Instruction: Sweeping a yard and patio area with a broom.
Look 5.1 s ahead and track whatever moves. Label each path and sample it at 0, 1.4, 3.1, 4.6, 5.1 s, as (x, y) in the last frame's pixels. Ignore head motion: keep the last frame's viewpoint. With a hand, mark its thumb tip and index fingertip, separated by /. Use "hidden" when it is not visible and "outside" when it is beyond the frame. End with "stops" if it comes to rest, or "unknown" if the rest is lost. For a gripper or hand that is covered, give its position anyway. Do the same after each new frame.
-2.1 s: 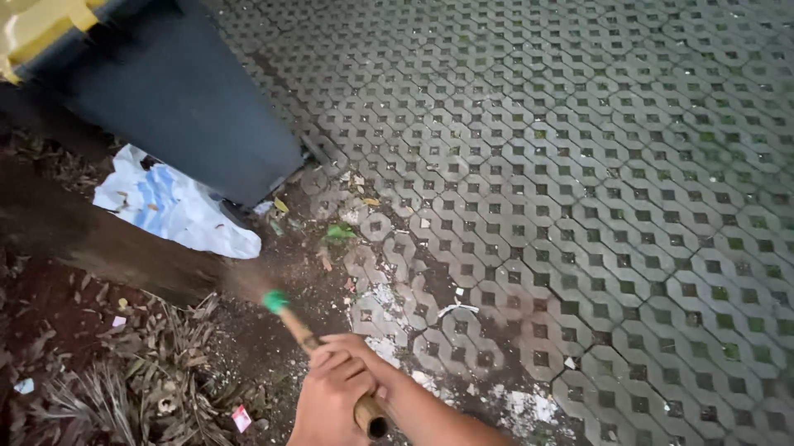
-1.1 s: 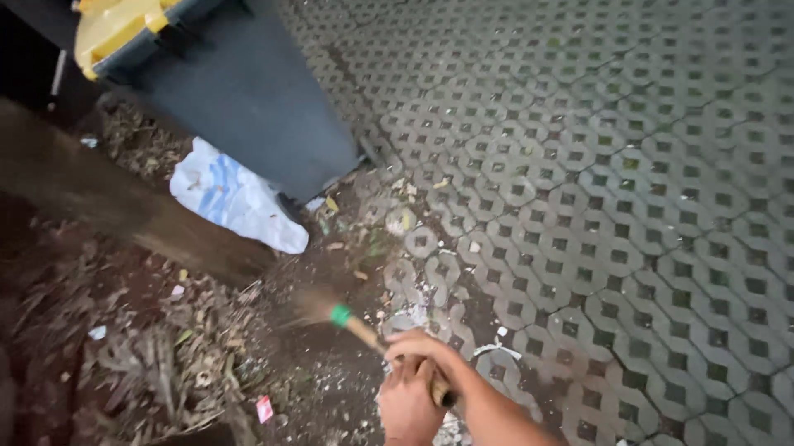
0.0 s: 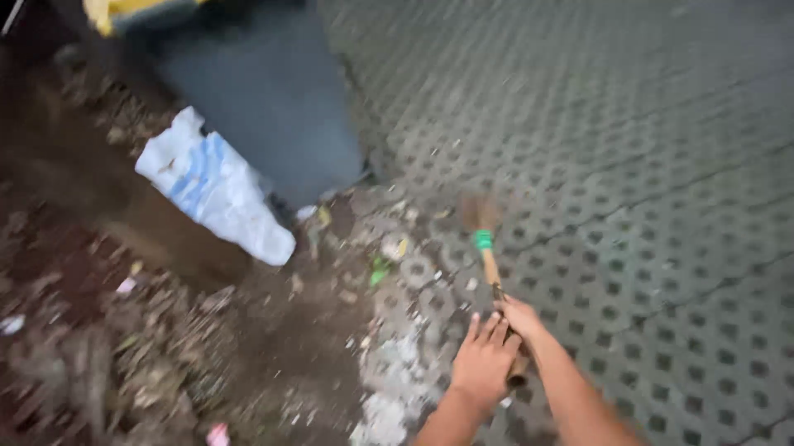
stick broom with bamboo handle and green collar: (489, 263) (357, 230) (374, 206) hidden hidden
left hand: (519, 377)/(513, 337) (387, 306)/(386, 278) unknown
right hand: (497, 302)/(493, 295) (379, 270)/(378, 260) (415, 269)/(409, 261) unknown

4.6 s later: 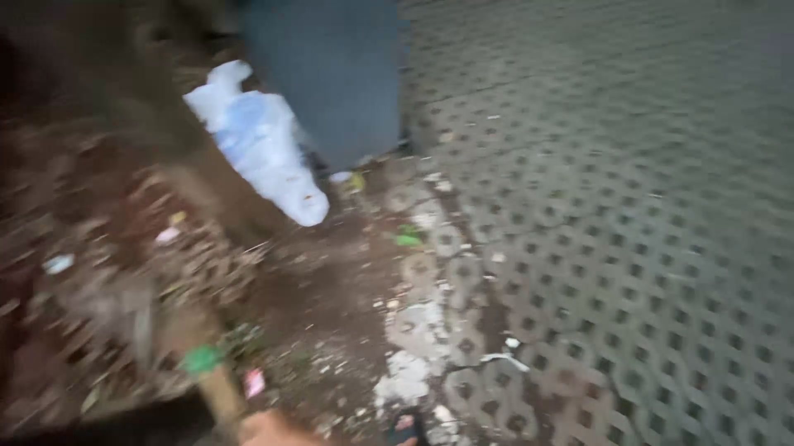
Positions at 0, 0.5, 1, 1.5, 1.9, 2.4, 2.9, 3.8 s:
stick broom with bamboo handle and green collar: hidden hidden (621, 340) (699, 357) (726, 356) outside (731, 409) (539, 323)

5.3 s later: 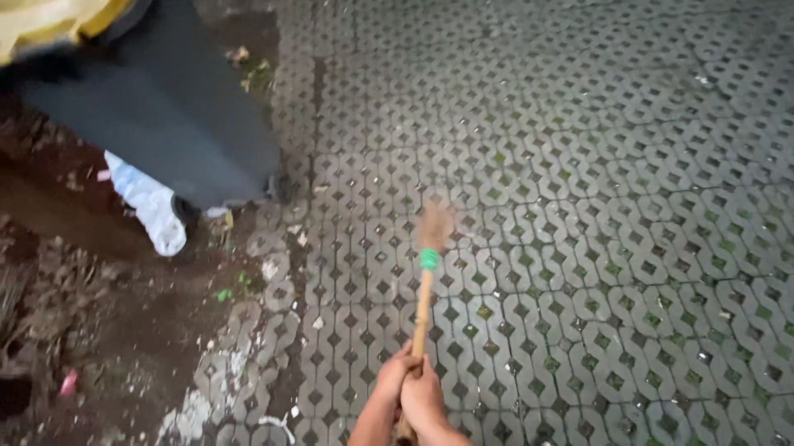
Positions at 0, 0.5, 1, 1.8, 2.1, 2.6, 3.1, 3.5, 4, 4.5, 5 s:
stick broom with bamboo handle and green collar: (426, 289) (214, 387) (374, 281) (349, 314) (339, 309) (182, 371) (219, 298) (122, 374) (110, 345) (171, 401) (129, 271)
small pink-red wrapper: (68, 383) (68, 383) (68, 383) (68, 383) (68, 383) (68, 383) (68, 383) (68, 383) (68, 383) (68, 383) (75, 338)
left hand: (408, 364)/(406, 352) (278, 405)/(279, 400) (364, 360)/(366, 337) (353, 366)/(365, 363) (326, 362)/(345, 364) (215, 422)/(235, 413) (221, 356)/(243, 353) (201, 369)/(211, 363) (187, 341)/(145, 340) (233, 351)/(218, 370) (187, 236)/(169, 252)
right hand: (405, 366)/(404, 364) (269, 426)/(263, 424) (352, 371)/(354, 363) (356, 385)/(351, 377) (331, 372)/(330, 371) (223, 427)/(221, 418) (224, 363)/(226, 363) (196, 375)/(190, 378) (190, 312)/(164, 316) (197, 301)/(187, 328) (173, 221)/(161, 231)

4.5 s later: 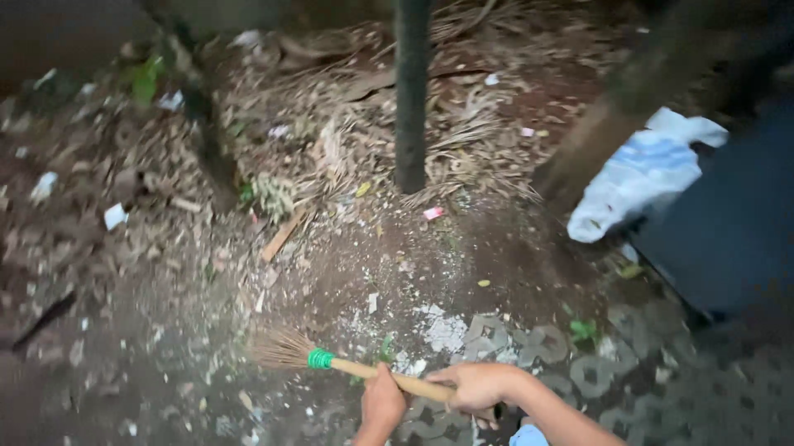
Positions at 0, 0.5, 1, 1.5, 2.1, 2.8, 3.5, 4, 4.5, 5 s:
stick broom with bamboo handle and green collar: (354, 368) (476, 278) (447, 292) (400, 359) (488, 199) (474, 262) (561, 128) (510, 211) (565, 175) (509, 249)
small pink-red wrapper: (433, 213) (412, 223) (442, 187) (442, 187) (413, 180) (421, 209) stops
left hand: (404, 392)/(386, 376) (526, 313)/(503, 292) (510, 307)/(495, 293) (449, 344)/(437, 343) (544, 216)/(515, 207) (527, 250)/(517, 254) (614, 150)/(592, 146) (525, 217)/(526, 222) (637, 177)/(615, 166) (539, 259)/(533, 261)
right hand: (453, 418)/(422, 390) (547, 344)/(529, 320) (595, 324)/(566, 301) (506, 326)/(499, 320) (594, 238)/(591, 220) (641, 223)/(625, 214) (705, 194)/(716, 183) (621, 179)/(623, 187) (761, 219)/(741, 218) (623, 223)/(626, 234)

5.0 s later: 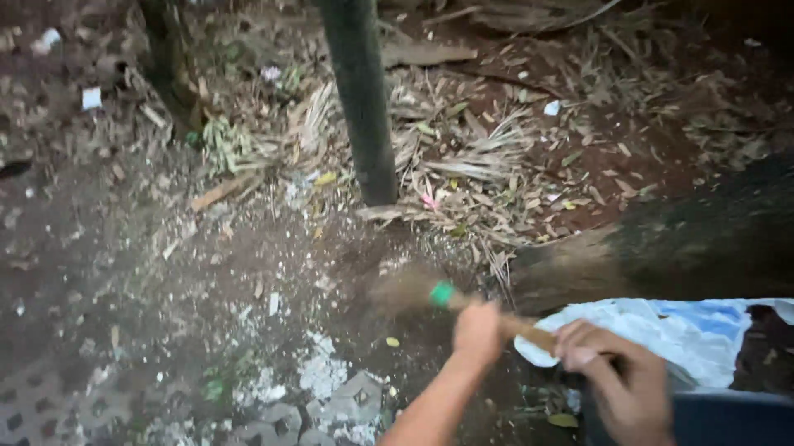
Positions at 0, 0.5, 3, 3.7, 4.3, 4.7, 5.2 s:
stick broom with bamboo handle and green collar: (465, 305) (454, 278) (187, 254) (147, 250) (68, 311) (198, 210) (222, 167)
left hand: (501, 322)/(495, 321) (506, 319)/(491, 296) (223, 274)/(222, 268) (204, 267)/(201, 255) (147, 318)/(133, 306) (257, 227)/(252, 217) (262, 190)/(272, 187)
right hand: (582, 350)/(580, 364) (648, 367)/(644, 372) unknown

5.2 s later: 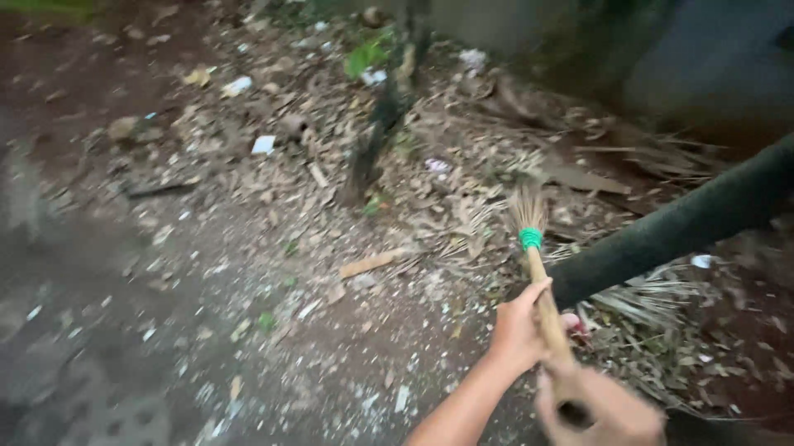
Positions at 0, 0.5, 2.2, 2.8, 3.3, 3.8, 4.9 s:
stick broom with bamboo handle and green collar: (536, 268) (494, 280) (421, 303) (230, 382) (463, 275) (327, 296) (382, 276)
left hand: (549, 296)/(549, 291) (496, 368)/(481, 315) (448, 342)/(436, 326) (287, 385)/(307, 389) (482, 336)/(477, 330) (374, 349)/(365, 339) (423, 347)/(412, 327)
right hand: (541, 374)/(547, 349) (517, 312)/(529, 295) (586, 429)/(556, 402) (281, 419)/(278, 415) (468, 374)/(474, 354) unknown

